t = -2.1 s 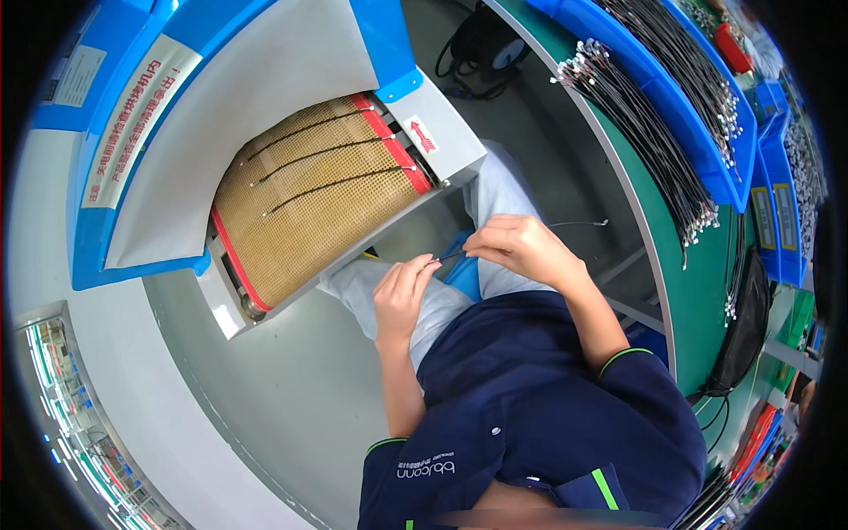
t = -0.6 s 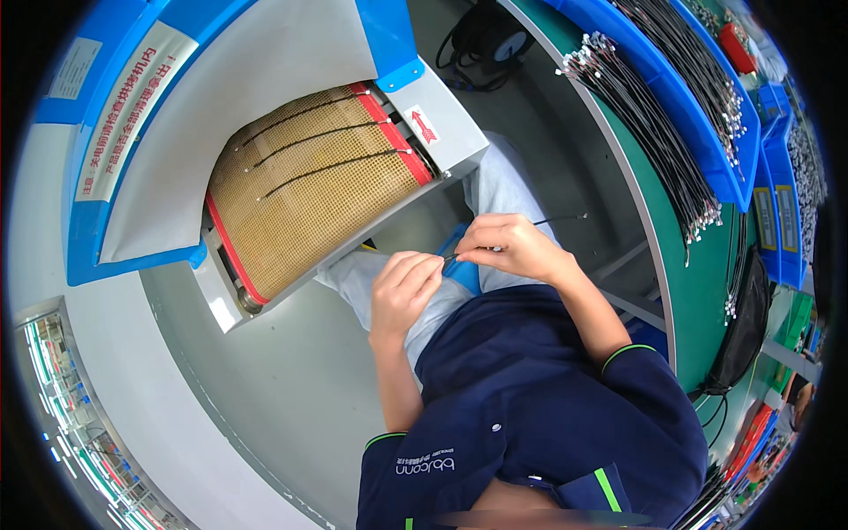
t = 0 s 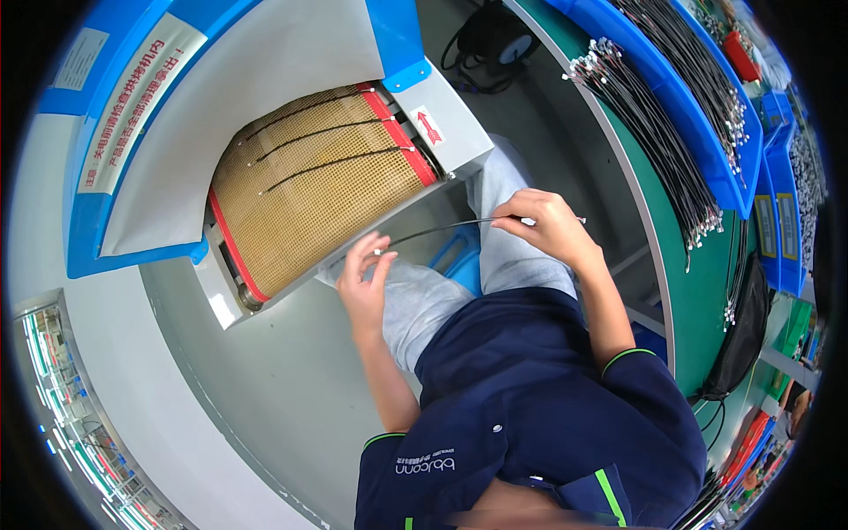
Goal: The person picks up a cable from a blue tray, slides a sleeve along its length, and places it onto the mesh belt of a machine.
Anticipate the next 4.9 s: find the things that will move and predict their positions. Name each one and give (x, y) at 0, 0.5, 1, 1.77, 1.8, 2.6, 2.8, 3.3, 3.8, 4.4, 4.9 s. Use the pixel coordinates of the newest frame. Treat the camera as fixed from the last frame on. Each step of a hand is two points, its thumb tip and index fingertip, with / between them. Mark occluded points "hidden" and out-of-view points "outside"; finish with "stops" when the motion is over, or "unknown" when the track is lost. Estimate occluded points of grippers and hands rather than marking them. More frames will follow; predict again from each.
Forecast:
black sleeved cable with white connectors: (480, 220) (429, 239) (413, 240) (403, 248) (403, 248) (405, 250) (400, 249) (364, 227) (335, 183) (345, 167) (345, 167)
left hand: (390, 252)/(379, 240) (410, 247)/(408, 236) (376, 255)/(377, 246) (371, 262)/(370, 254) (371, 262)/(370, 254) (372, 262)/(371, 254) (370, 261)/(369, 253) (369, 245)/(361, 229) (441, 263)/(443, 252) (435, 267)/(436, 256) (433, 268)/(434, 258)
right hand: (496, 227)/(498, 219) (479, 236)/(480, 228) (494, 223)/(491, 215) (491, 231)/(492, 227) (491, 232)/(491, 228) (493, 241)/(495, 232) (489, 239)/(492, 223) (447, 219)/(451, 212) (401, 184)/(404, 178) (614, 127)/(617, 119) (680, 147)/(686, 147)

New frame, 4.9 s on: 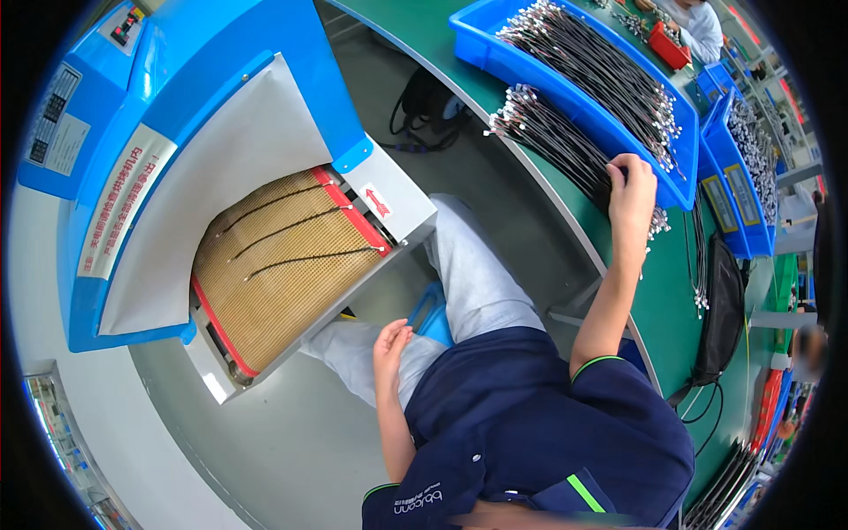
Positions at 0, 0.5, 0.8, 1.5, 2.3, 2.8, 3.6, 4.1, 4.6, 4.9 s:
black sleeved cable with white connectors: hidden (600, 132) (604, 152) (444, 279) (461, 293) (454, 292) (456, 291) (453, 292) (438, 283) (436, 281)
left hand: (405, 329)/(405, 319) (396, 326)/(396, 316) (390, 324)/(390, 314) (368, 320)/(371, 317) (411, 330)/(403, 323) (403, 325)/(398, 317) (402, 326)/(397, 318) (399, 325)/(397, 319) (377, 322)/(370, 316) (376, 318)/(361, 304)
right hand: (611, 164)/(617, 162) (625, 168)/(627, 160) (616, 178)/(619, 169) (473, 277)/(463, 271) (422, 321)/(419, 314) (422, 320)/(417, 311) (421, 319)/(418, 310) (421, 318)/(419, 309) (455, 284)/(447, 276) (450, 284)/(444, 276)

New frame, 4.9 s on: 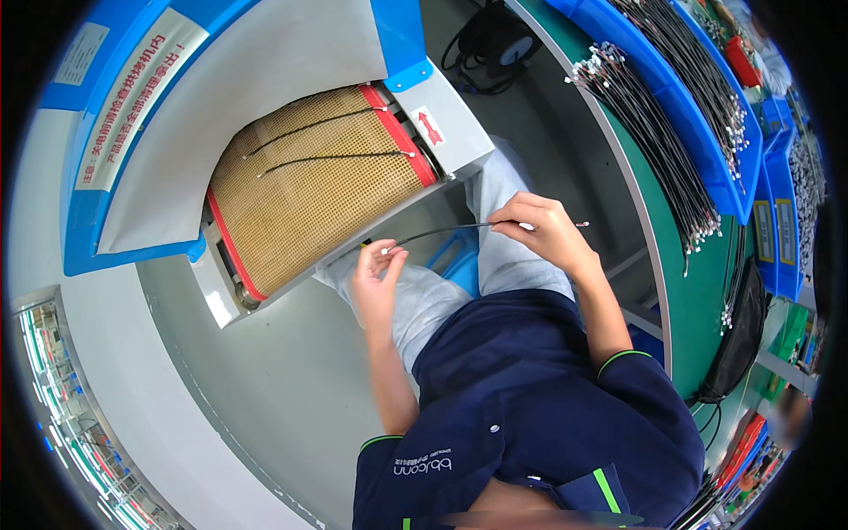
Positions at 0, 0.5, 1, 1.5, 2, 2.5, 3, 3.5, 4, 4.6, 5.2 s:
black sleeved cable with white connectors: (482, 224) (452, 238) (421, 235) (417, 238) (416, 241) (409, 244) (364, 219) (335, 177) (342, 174) (344, 170) (349, 163)
left hand: (406, 253)/(392, 235) (424, 247)/(425, 237) (381, 255)/(380, 245) (381, 258)/(380, 248) (382, 257)/(382, 249) (386, 256)/(384, 247) (390, 249)/(384, 233) (413, 258)/(412, 246) (411, 260)/(410, 249) (277, 192)/(271, 182) (278, 185)/(275, 181)
right hand: (497, 231)/(493, 220) (478, 241)/(478, 231) (505, 219)/(503, 210) (505, 225)/(506, 217) (506, 226)/(508, 220) (482, 237)/(485, 222) (437, 213)/(441, 207) (391, 179)/(395, 173) (470, 144)/(474, 136) (710, 178)/(715, 172) (694, 179)/(700, 175)

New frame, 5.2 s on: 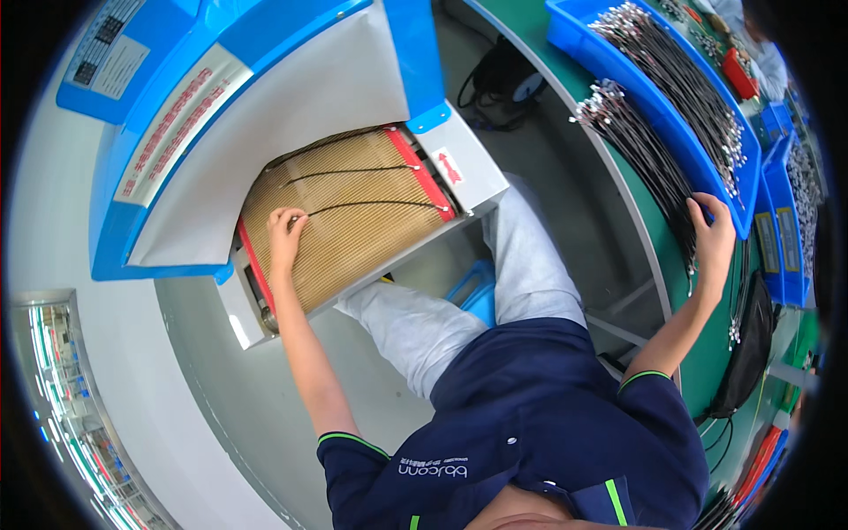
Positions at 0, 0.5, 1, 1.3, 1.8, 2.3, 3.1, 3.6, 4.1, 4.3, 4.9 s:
black sleeved cable with white connectors: hidden hidden hidden (697, 153) (506, 257) (527, 268) (516, 274) (495, 255) (472, 273) (463, 276) (434, 277)
left hand: (303, 219)/(300, 215) (290, 222)/(282, 208) (382, 285)/(376, 268) (405, 300)/(400, 283) (425, 289)/(418, 267) (465, 301)/(459, 290) (460, 296)/(457, 289) (415, 288)/(406, 278) (449, 287)/(440, 271) (439, 285)/(439, 276) (406, 289)/(407, 280)
right hand: (692, 200)/(698, 196) (672, 200)/(678, 194) (666, 181)/(673, 179) (700, 178)/(704, 174) (537, 260)/(527, 251) (482, 294)/(474, 285) (484, 291)/(483, 282) (519, 260)/(518, 253) (484, 276)/(485, 269) (489, 278)/(490, 271) (506, 259)/(503, 253)

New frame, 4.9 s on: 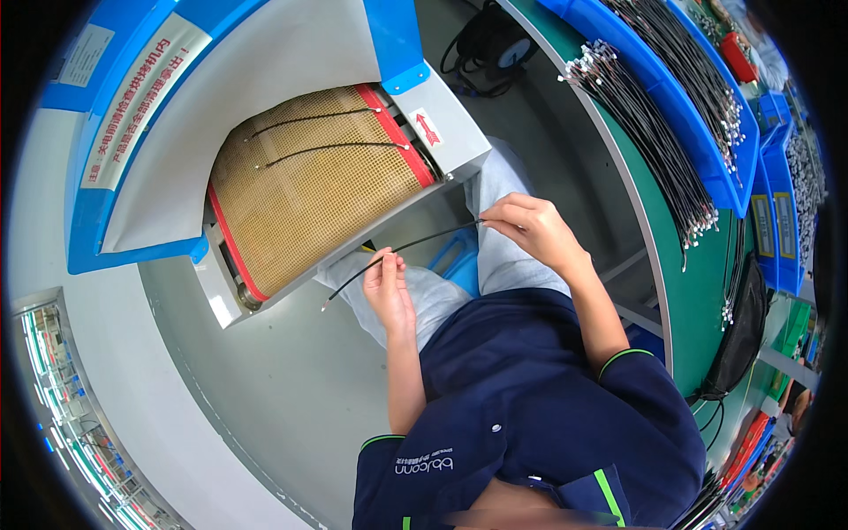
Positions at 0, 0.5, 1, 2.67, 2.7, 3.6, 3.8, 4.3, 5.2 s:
black sleeved cable with white connectors: (412, 242) (410, 243) (410, 247) (328, 174) (336, 168) (340, 152) stops
black sleeved cable with white connectors: hidden hidden hidden hidden hidden hidden (664, 119) (484, 218) (516, 231)
left hand: (385, 257)/(385, 247) (384, 258)/(384, 249) (386, 258)/(388, 250) (664, 513)/(703, 510) (651, 516)/(695, 516) (471, 315)/(488, 303) (450, 294)/(464, 283) (393, 257)/(387, 240) (437, 269)/(435, 264)
right hand: (490, 224)/(488, 217) (489, 226)/(490, 222) (491, 232)/(493, 224) (390, 172)/(394, 163) (397, 170)/(401, 161) (677, 162)/(685, 160) (691, 156)/(696, 154) (527, 221)/(524, 209) (470, 259)/(460, 251)

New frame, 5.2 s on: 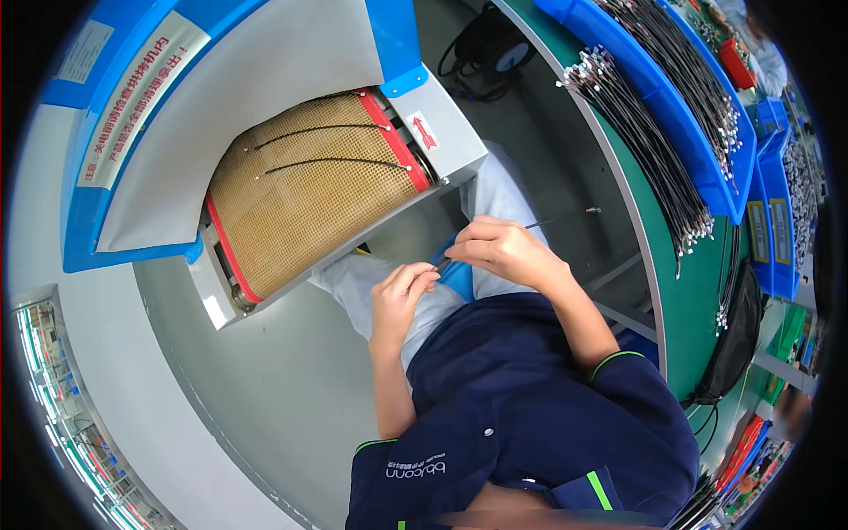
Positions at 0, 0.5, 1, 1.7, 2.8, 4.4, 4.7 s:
black sleeved cable with white connectors: (511, 236) (502, 242) (503, 243) (500, 243) (490, 245) (408, 243) (405, 244)
left hand: (431, 273)/(430, 268) (437, 277)/(432, 269) (438, 269)/(434, 260) (434, 269)/(427, 261) (430, 271)/(429, 264) (383, 253)/(383, 244) (378, 255)/(378, 247)
right hand: (465, 264)/(455, 255) (455, 269)/(451, 261) (452, 266)/(452, 257) (451, 268)/(448, 259) (454, 265)/(452, 256) (486, 225)/(482, 217) (485, 230)/(482, 222)

